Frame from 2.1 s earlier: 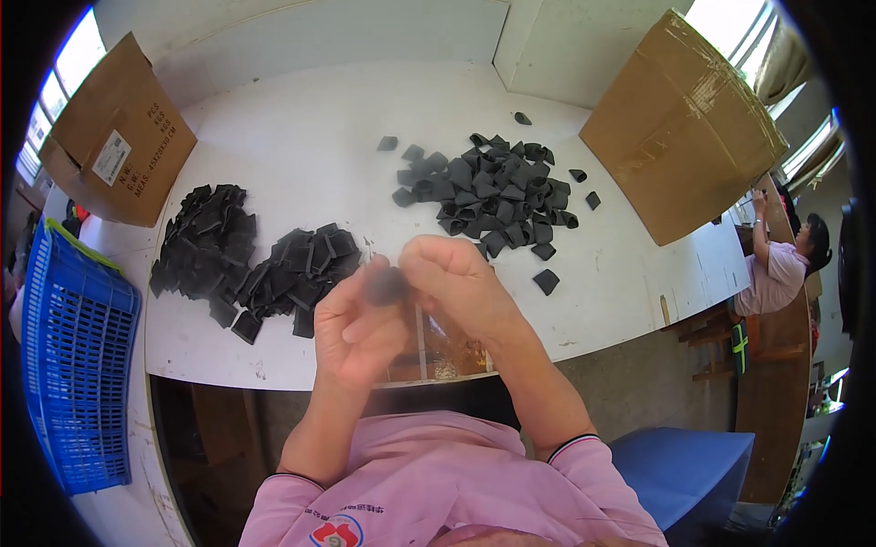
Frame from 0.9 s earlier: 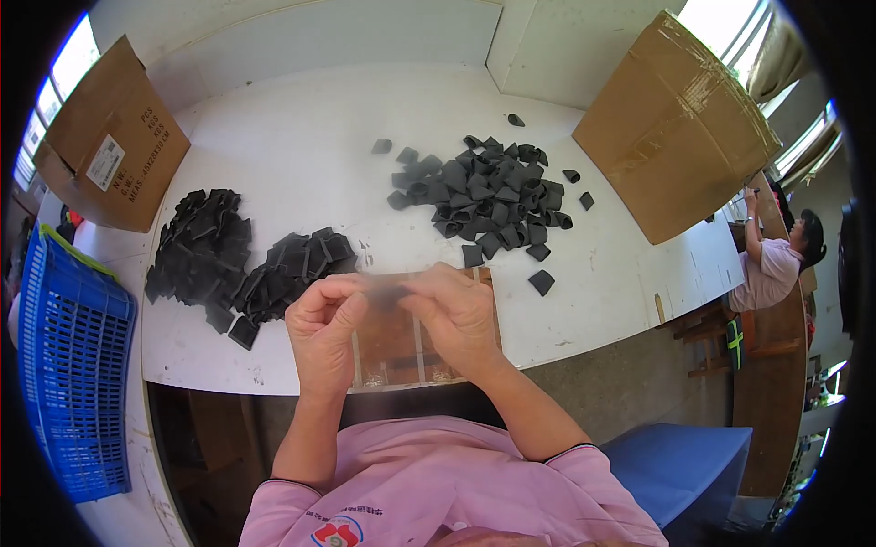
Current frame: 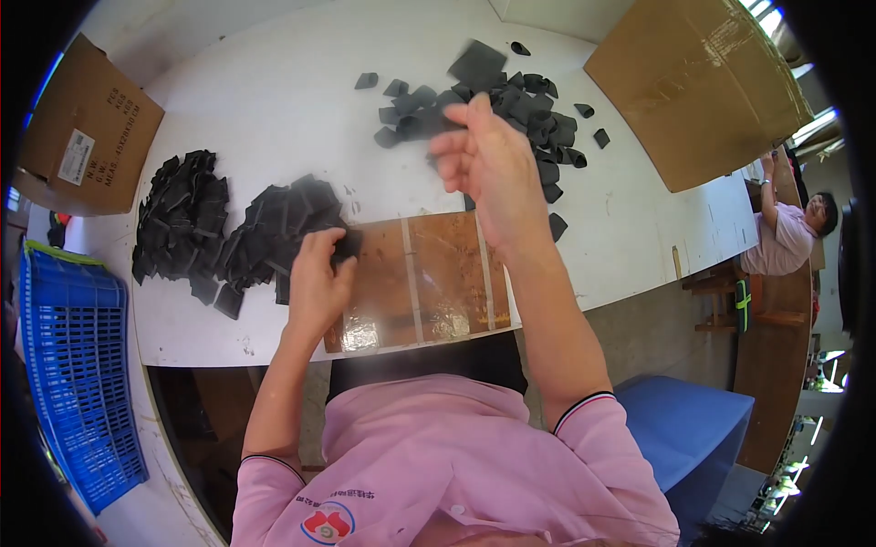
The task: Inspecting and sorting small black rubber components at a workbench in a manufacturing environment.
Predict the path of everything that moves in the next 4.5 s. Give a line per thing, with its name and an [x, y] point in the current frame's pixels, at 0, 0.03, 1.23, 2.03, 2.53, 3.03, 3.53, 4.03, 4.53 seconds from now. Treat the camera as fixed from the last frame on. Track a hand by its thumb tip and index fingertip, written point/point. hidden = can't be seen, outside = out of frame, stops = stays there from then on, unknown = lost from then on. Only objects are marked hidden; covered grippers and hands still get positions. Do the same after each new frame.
small black rubber sleeve: [346, 246] [348, 248] [403, 285] [375, 255] [391, 252] [357, 255] [349, 251] [384, 247] [372, 252]
left hand: [347, 256]/[343, 233] [347, 260]/[344, 239] [383, 299]/[377, 289] [326, 259]/[343, 230] [368, 254]/[361, 207] [310, 240]/[316, 235] [310, 249]/[316, 253] [376, 265]/[376, 233] [365, 259]/[365, 241]
right hand: [472, 129]/[437, 150] [477, 128]/[442, 150] [418, 295]/[420, 289] [392, 224]/[391, 254] [397, 253]/[415, 221] [379, 268]/[393, 240] [382, 265]/[389, 243] [400, 257]/[396, 245] [384, 261]/[389, 251]

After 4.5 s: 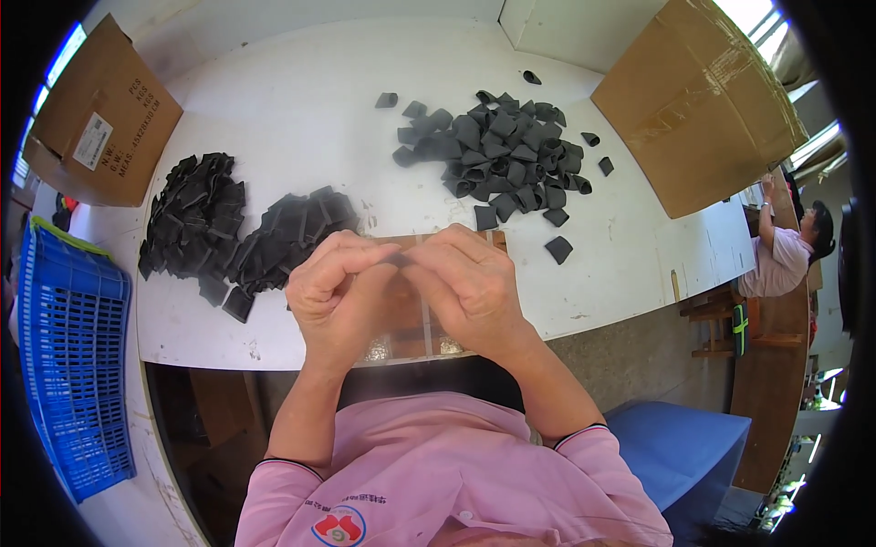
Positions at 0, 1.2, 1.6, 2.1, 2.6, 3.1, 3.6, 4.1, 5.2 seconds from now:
small black rubber sleeve: hidden hidden [421, 327] [437, 332] [432, 322] [426, 311] [397, 282] [399, 255] [417, 264]
left hand: [391, 265]/[394, 247] [375, 279]/[378, 270] [416, 352]/[414, 335] [417, 325]/[418, 325] [415, 327]/[415, 322] [411, 316]/[407, 305] [364, 282]/[374, 249] [367, 250]/[385, 225] [402, 260]/[408, 250]
right hand: [408, 268]/[415, 259] [428, 299]/[418, 315] [423, 305]/[413, 307] [439, 308]/[428, 309] [426, 322]/[433, 311] [435, 306]/[434, 308] [426, 248]/[428, 281] [415, 224]/[417, 263] [410, 280]/[421, 250]

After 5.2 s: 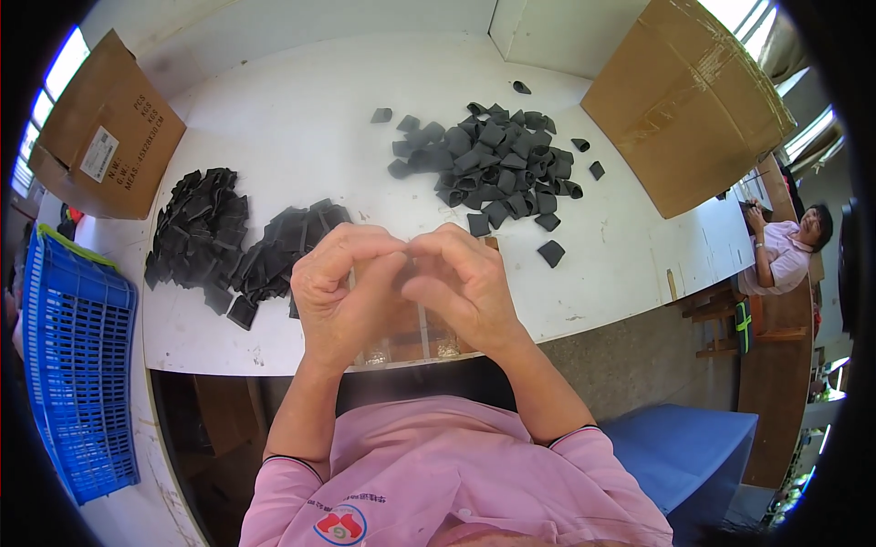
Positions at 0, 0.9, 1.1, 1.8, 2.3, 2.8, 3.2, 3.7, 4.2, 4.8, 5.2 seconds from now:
small black rubber sleeve: [407, 265] [386, 259] [392, 266] [404, 257] [397, 254] [430, 287] [427, 300] [431, 307] hidden hidden hidden
small black rubber sleeve: hidden hidden hidden hidden hidden hidden hidden hidden hidden [394, 317] [419, 322]
left hand: [393, 262]/[398, 252] [351, 258]/[355, 260] [353, 260]/[358, 260] [383, 264]/[386, 247] [384, 262]/[387, 253] [420, 322]/[406, 301] [413, 317]/[410, 314] [418, 330]/[414, 330] [357, 260]/[355, 251] [371, 318]/[379, 316] [405, 328]/[406, 329]
right hand: [400, 280]/[410, 252] [402, 268]/[398, 260] [415, 273]/[411, 251] [401, 271]/[404, 251] [396, 262]/[403, 253] [453, 279]/[431, 310] [442, 324]/[449, 308] [451, 320]/[452, 314] [491, 230]/[482, 230] [398, 331]/[401, 329] [439, 333]/[436, 326]

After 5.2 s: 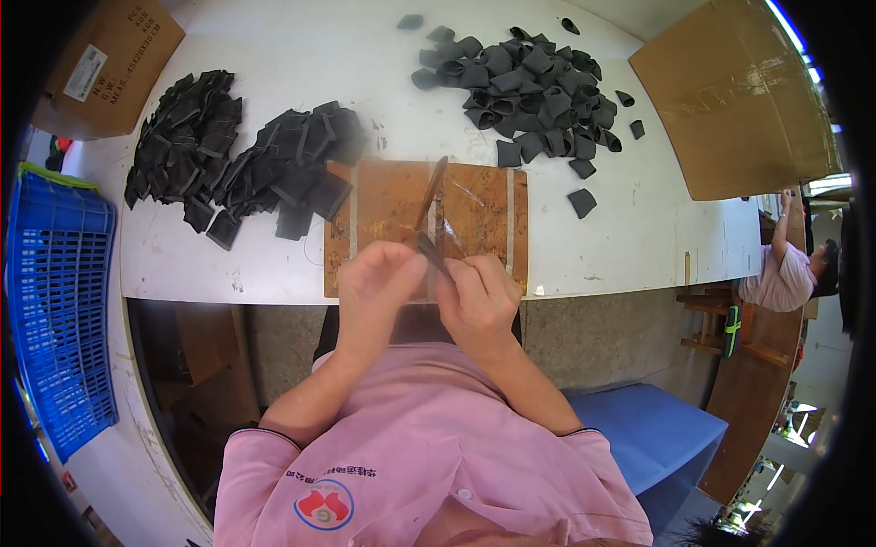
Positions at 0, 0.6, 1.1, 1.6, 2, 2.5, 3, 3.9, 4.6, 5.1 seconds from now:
small black rubber sleeve: [431, 256] [421, 257] [428, 257] [427, 259] [418, 190] [436, 187] [422, 181] [438, 188] [481, 228] [462, 250]
left hand: [414, 262]/[414, 262] [418, 280]/[416, 272] [417, 265]/[415, 247] [401, 264]/[403, 229] [382, 182]/[410, 136] [415, 179]/[420, 131] [393, 167]/[395, 147] [422, 192]/[428, 169] [461, 263]/[453, 238] [447, 266]/[445, 267]
right hand: [451, 272]/[450, 264] [434, 280]/[441, 266] [435, 259]/[440, 256] [438, 234]/[434, 259] [431, 141]/[431, 184] [458, 164]/[446, 174] [400, 221]/[439, 172] [444, 208]/[458, 202] [498, 242]/[473, 263] [472, 275]/[478, 267]

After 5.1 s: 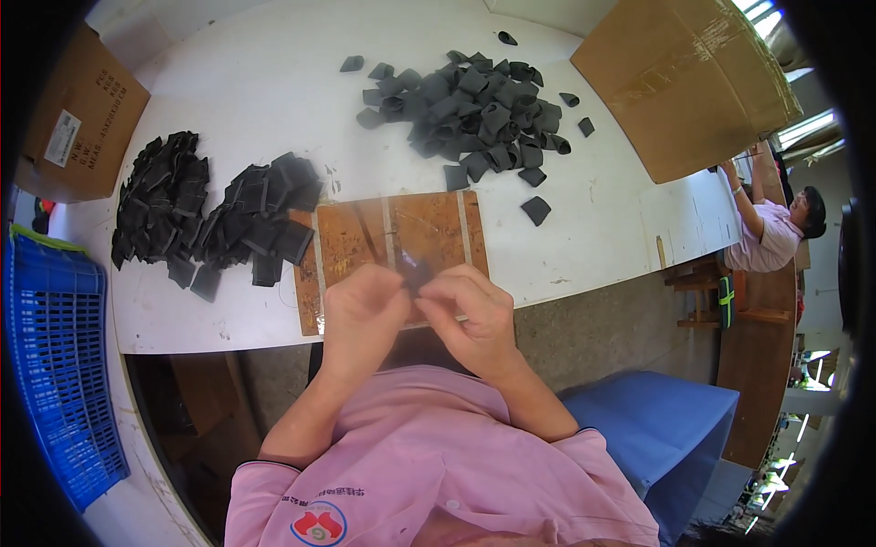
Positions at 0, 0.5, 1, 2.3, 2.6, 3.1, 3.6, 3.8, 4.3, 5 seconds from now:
small black rubber sleeve: [415, 276] [422, 299] [475, 169] hidden hidden hidden hidden hidden hidden hidden
small black rubber sleeve: hidden hidden hidden [405, 280] [400, 285] [395, 286] [394, 280] [391, 280] [355, 214] [356, 233]
left hand: [404, 293]/[402, 294] [411, 288]/[414, 276] [341, 247]/[339, 242] [391, 286]/[391, 287] [394, 287]/[393, 291] [391, 293]/[387, 290] [379, 286]/[379, 271] [370, 284]/[370, 270] [314, 215]/[342, 169] [321, 223]/[340, 191]
right hand: [427, 298]/[430, 289] [435, 293]/[434, 281] [487, 185]/[476, 191] [413, 295]/[418, 292] [406, 303]/[415, 297] [407, 295]/[408, 285] [406, 278]/[402, 279] [399, 270]/[401, 285] [356, 174]/[369, 213] [368, 194]/[377, 225]

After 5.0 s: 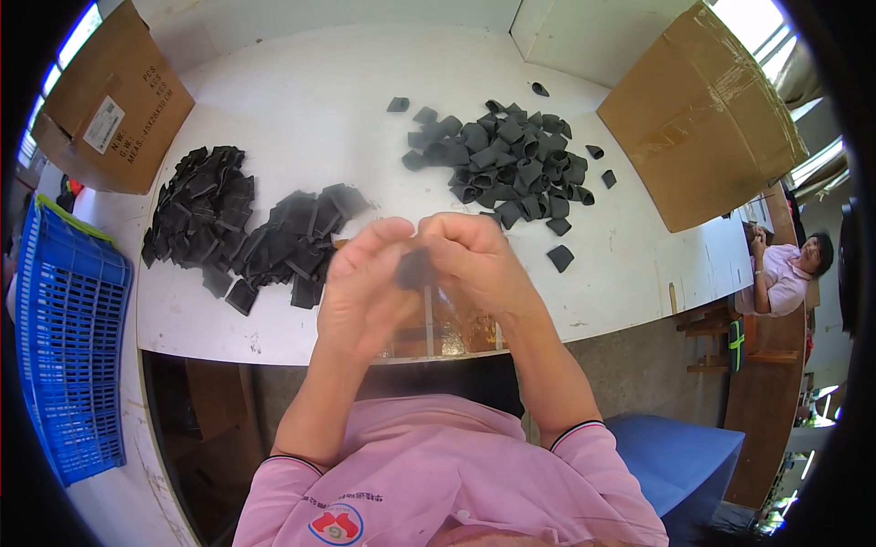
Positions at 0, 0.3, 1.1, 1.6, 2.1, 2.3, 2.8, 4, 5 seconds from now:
small black rubber sleeve: [413, 269] [425, 264] [404, 259] [416, 246] [495, 150] hidden hidden hidden hidden
small black rubber sleeve: hidden hidden hidden hidden hidden hidden [377, 269] [421, 303] [420, 269]
left hand: [386, 258]/[403, 231] [402, 257]/[394, 210] [371, 250]/[380, 245] [407, 255]/[407, 242] [363, 231]/[358, 216] [357, 217]/[354, 209] [365, 258]/[367, 264] [411, 305]/[409, 301] [395, 249]/[402, 233]
right hand: [428, 237]/[430, 264] [433, 240]/[441, 237] [420, 265]/[430, 258] [418, 262]/[429, 259] [492, 175]/[481, 191] [486, 205]/[473, 215] [425, 303]/[429, 299] [436, 307]/[437, 298] [421, 232]/[421, 264]

